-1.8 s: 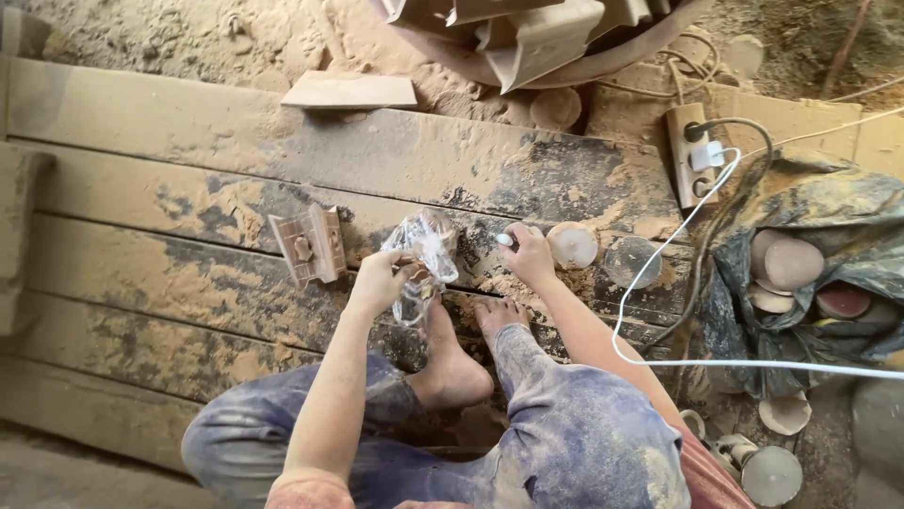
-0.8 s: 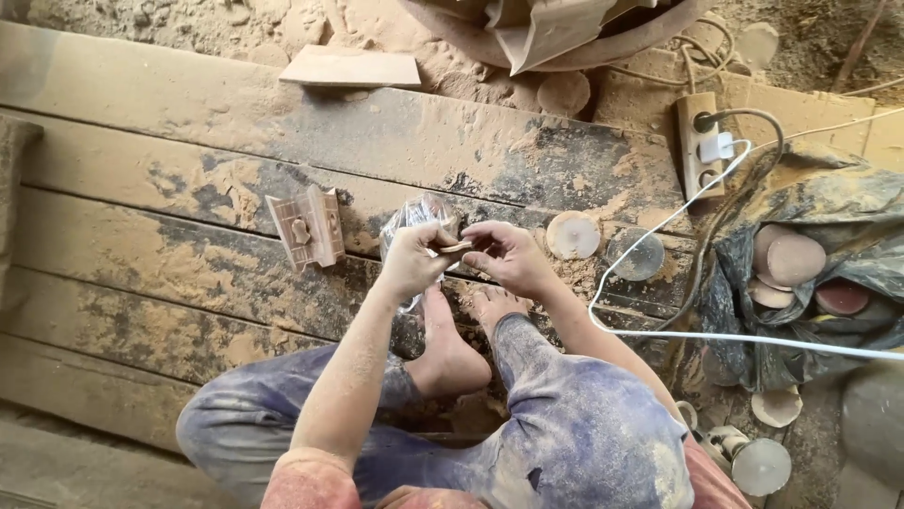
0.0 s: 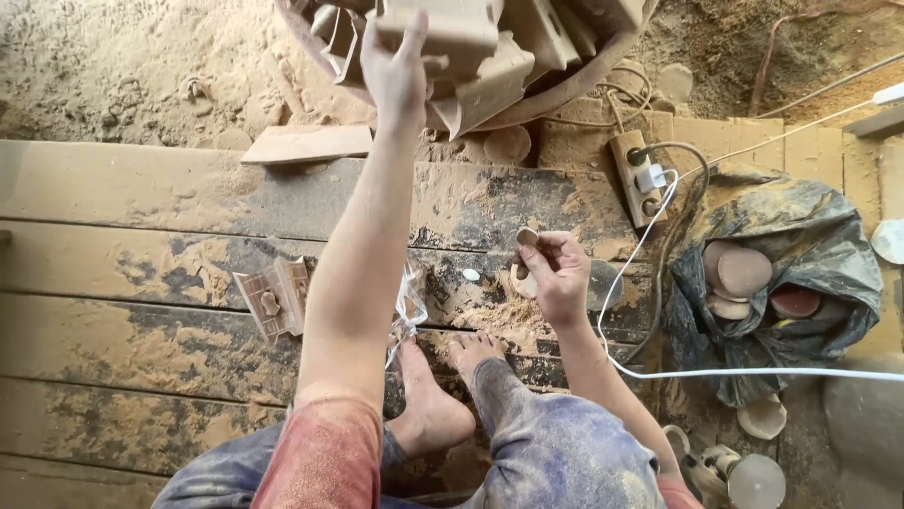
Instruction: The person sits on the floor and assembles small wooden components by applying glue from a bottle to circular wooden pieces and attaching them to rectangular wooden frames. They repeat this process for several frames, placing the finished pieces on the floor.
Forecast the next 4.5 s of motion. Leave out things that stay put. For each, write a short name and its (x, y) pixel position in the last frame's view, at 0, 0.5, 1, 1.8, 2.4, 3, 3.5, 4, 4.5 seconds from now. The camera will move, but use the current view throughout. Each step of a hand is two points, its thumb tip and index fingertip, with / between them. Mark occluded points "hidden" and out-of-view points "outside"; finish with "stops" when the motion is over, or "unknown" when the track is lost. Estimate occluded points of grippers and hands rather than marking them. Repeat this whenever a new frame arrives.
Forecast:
hollow wooden frame: (438, 34) (461, 217) (476, 216) (486, 247) (481, 261) (479, 261) (477, 250) stops
small rounded wooden piece: (527, 238) (529, 224) (536, 235) (494, 261) (483, 273) stops
left hand: (422, 13)/(414, 22) (443, 236)/(362, 191) (465, 238)/(408, 204) (489, 279)/(431, 215) (476, 287)/(430, 222) (479, 283)/(428, 220) (489, 279)/(422, 221) stops
right hand: (525, 250)/(527, 248) (529, 233)/(532, 231) (532, 248)/(536, 250) (500, 266)/(514, 270) (484, 300)/(493, 264) (482, 300)/(496, 274) (487, 291)/(506, 271) (489, 293)/(500, 278) (489, 288)/(500, 279)

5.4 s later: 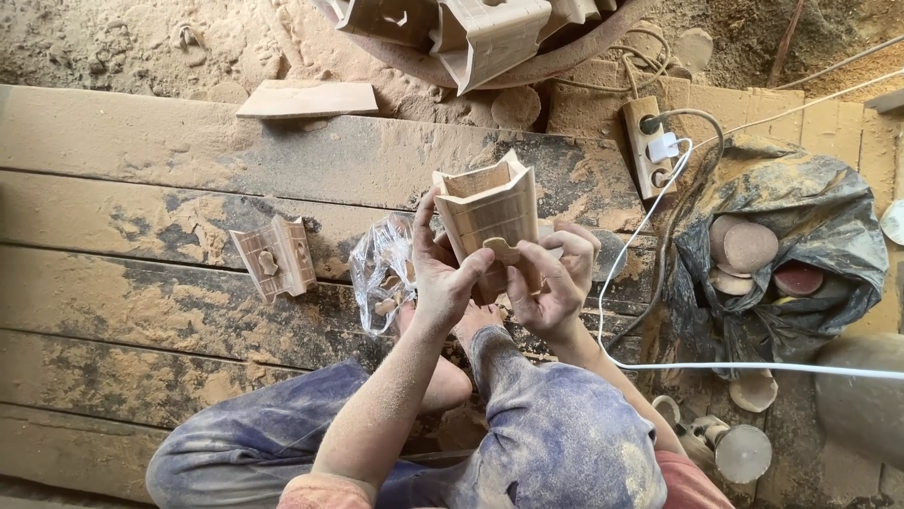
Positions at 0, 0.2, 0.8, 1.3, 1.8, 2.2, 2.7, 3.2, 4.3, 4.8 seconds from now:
hollow wooden frame: (489, 219) (489, 223) (495, 224) (485, 228) (477, 229) (440, 222) (439, 227) (447, 229) (465, 227) (466, 227)
small rounded wooden piece: (500, 250) (495, 250) (501, 247) (491, 240) (480, 237) (445, 227) (446, 233) (454, 237) (470, 237) (471, 238)
small white glue bottle: hidden hidden hidden hidden hidden hidden (527, 228) (520, 243) stops
left hand: (490, 253)/(433, 192) (488, 251)/(437, 192) (505, 255)/(447, 186) (494, 246)/(440, 185) (485, 239)/(432, 175) (447, 229)/(394, 178) (455, 235)/(398, 183) (456, 239)/(398, 193) (471, 240)/(421, 196) (472, 239)/(424, 195)
right hand: (510, 267)/(523, 245) (500, 268)/(511, 254) (502, 268)/(518, 258) (509, 261)/(514, 254) (555, 249)/(536, 235) (481, 256)/(480, 228) (518, 239)/(524, 213) (533, 235)/(524, 226) (528, 233)/(528, 229) (525, 236)/(525, 232)

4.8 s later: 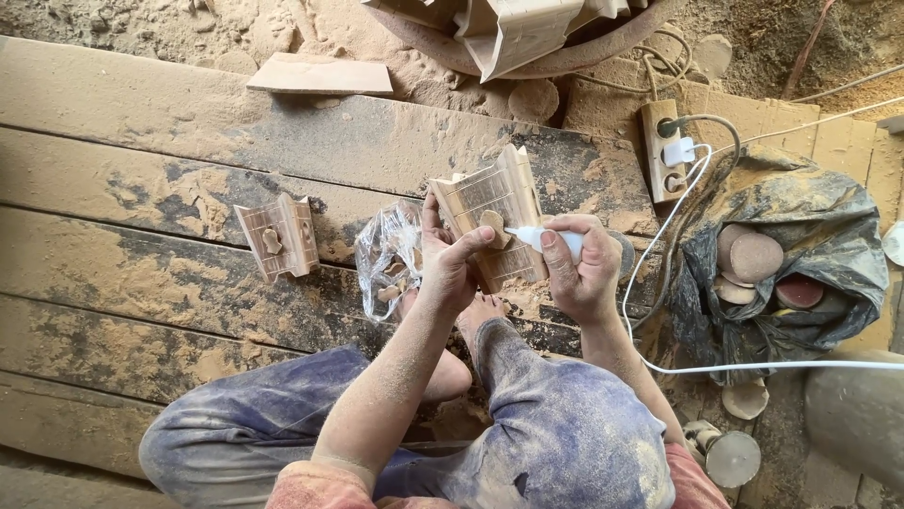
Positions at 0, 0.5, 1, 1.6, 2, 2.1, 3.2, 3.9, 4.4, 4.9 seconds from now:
hollow wooden frame: (489, 216) (489, 215) (489, 217) (486, 218) (397, 217) (334, 223) (225, 260) (211, 261) stops
hollow wooden frame: (517, 31) (517, 31) (517, 31) (517, 31) (517, 31) (517, 31) (517, 31) (519, 7) (486, 60) (418, 177)
small rounded wooden piece: (493, 228) (494, 228) (492, 228) (486, 226) (386, 224) (326, 228) (217, 262) (204, 264) stops
small white glue bottle: (551, 240) (552, 241) (549, 243) (567, 239) (580, 231) (579, 229) (495, 232) stops
left hand: (492, 229)/(443, 181) (494, 229)/(443, 179) (492, 230)/(442, 180) (455, 220)/(436, 186) (358, 211)/(349, 192) (300, 213)/(290, 202) (195, 248)/(187, 246) (528, 40)/(479, 14) (435, 36)/(431, 76) (405, 185)/(385, 187)
right hand: (549, 230)/(548, 225) (553, 230)/(551, 227) (549, 231)/(548, 229) (581, 230)/(574, 225) (616, 220)/(613, 209) (614, 219)/(606, 206) (494, 242)/(502, 231) (518, 259)/(528, 220) (429, 270)/(425, 262) (406, 282)/(397, 287)

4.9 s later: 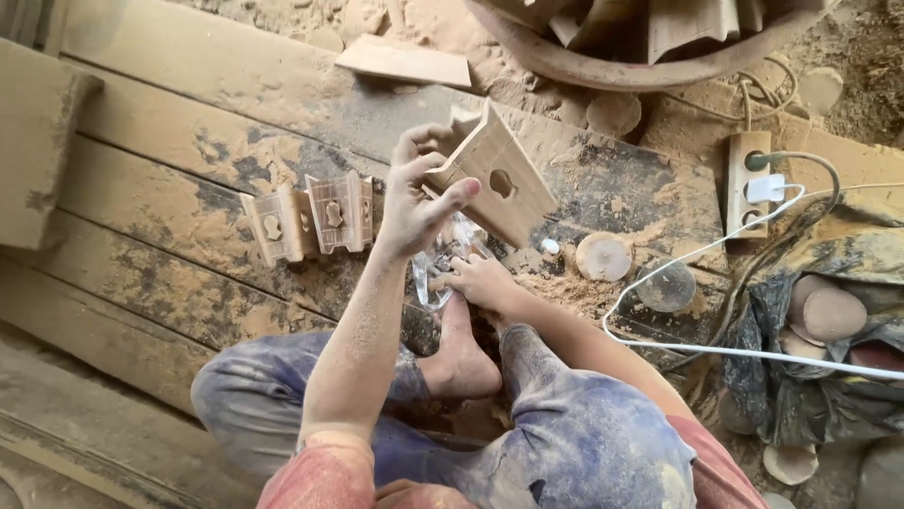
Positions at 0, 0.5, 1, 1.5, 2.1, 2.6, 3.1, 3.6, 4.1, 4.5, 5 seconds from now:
hollow wooden frame: (493, 175) (436, 188) (458, 208) (550, 221) (558, 207) (552, 208) (557, 211) (584, 201) (577, 209) (574, 209) (573, 197)
small rounded wooden piece: hidden hidden (552, 236) (593, 217) (626, 225) (590, 228) (585, 232) (582, 232) (573, 234) (573, 234) (593, 248)
left hand: (481, 181)/(459, 180) (431, 207)/(401, 182) (429, 209)/(375, 134) (494, 198)/(485, 187) (511, 217)/(513, 169) (499, 203)/(491, 163) (498, 240)/(499, 206) (592, 239)/(571, 226) (587, 244)/(573, 221) (586, 243)/(570, 227) (588, 244)/(569, 239)
right hand: (452, 276)/(443, 280) (453, 281)/(454, 279) (552, 241)/(563, 229) (596, 231)/(613, 233) (627, 235)/(641, 223) (584, 247)/(610, 238) (566, 253)/(600, 248) (566, 253)/(599, 249) (559, 261)/(587, 244) (563, 266)/(597, 243) (585, 245)/(603, 256)

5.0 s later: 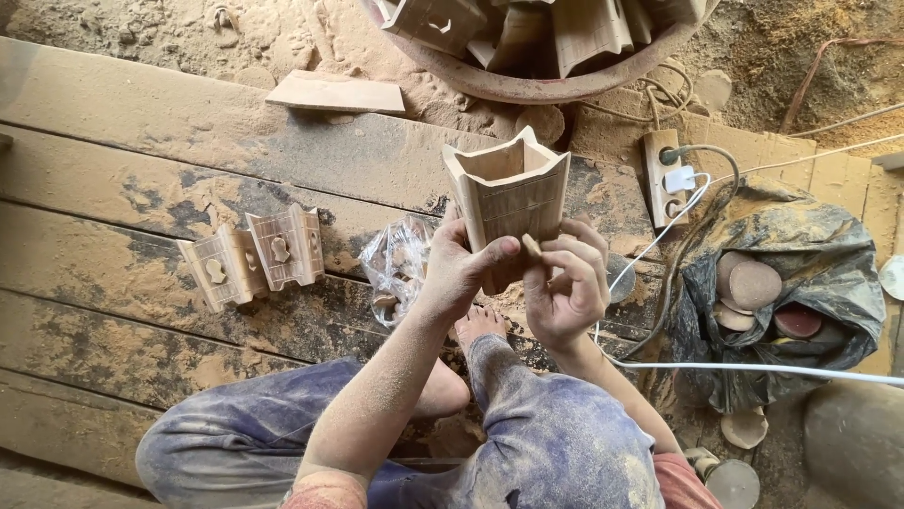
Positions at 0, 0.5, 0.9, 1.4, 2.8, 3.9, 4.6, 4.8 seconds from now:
hollow wooden frame: (507, 202) (498, 205) (499, 213) (517, 217) (506, 224) (509, 226) (512, 229) (499, 230)
small rounded wooden piece: (531, 247) (510, 235) (503, 236) (520, 232) (507, 236) (508, 237) (509, 238) (499, 234)
left hand: (526, 244)/(509, 242) (523, 241)/(514, 236) (518, 238)/(511, 224) (487, 220)/(446, 191) (506, 242)/(466, 169) (513, 249)/(470, 168) (513, 250)/(472, 170) (506, 243)/(463, 163)
right hand: (524, 246)/(542, 254) (512, 263)/(518, 252) (511, 249)/(535, 221) (524, 246)/(539, 228) (501, 258)/(518, 232) (508, 261)/(526, 233) (511, 261)/(527, 236) (594, 231)/(603, 203)

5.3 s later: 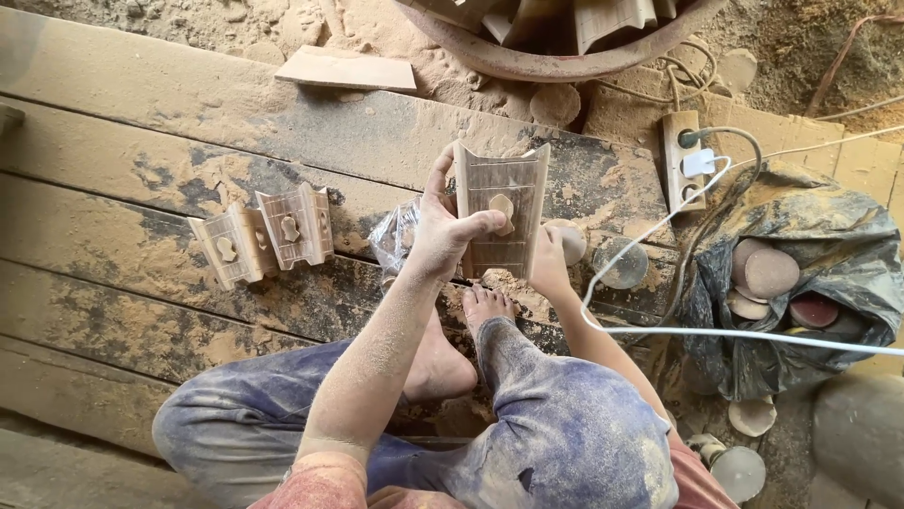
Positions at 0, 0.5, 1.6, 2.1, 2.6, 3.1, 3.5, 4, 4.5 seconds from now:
left hand: (506, 219)/(460, 142) (501, 220)/(452, 138) (487, 221)/(446, 157) (497, 224)/(451, 173) (503, 229)/(454, 178) (504, 226)/(458, 177) (501, 225)/(457, 177) (502, 228)/(458, 181) (506, 233)/(460, 176)
right hand: (528, 262)/(532, 255) (515, 253)/(527, 219) (571, 230)/(592, 209) (561, 223)/(609, 205) (544, 227)/(593, 218) (549, 226)/(607, 222) (547, 225)/(606, 226) (550, 222)/(610, 223) (559, 222)/(622, 219)

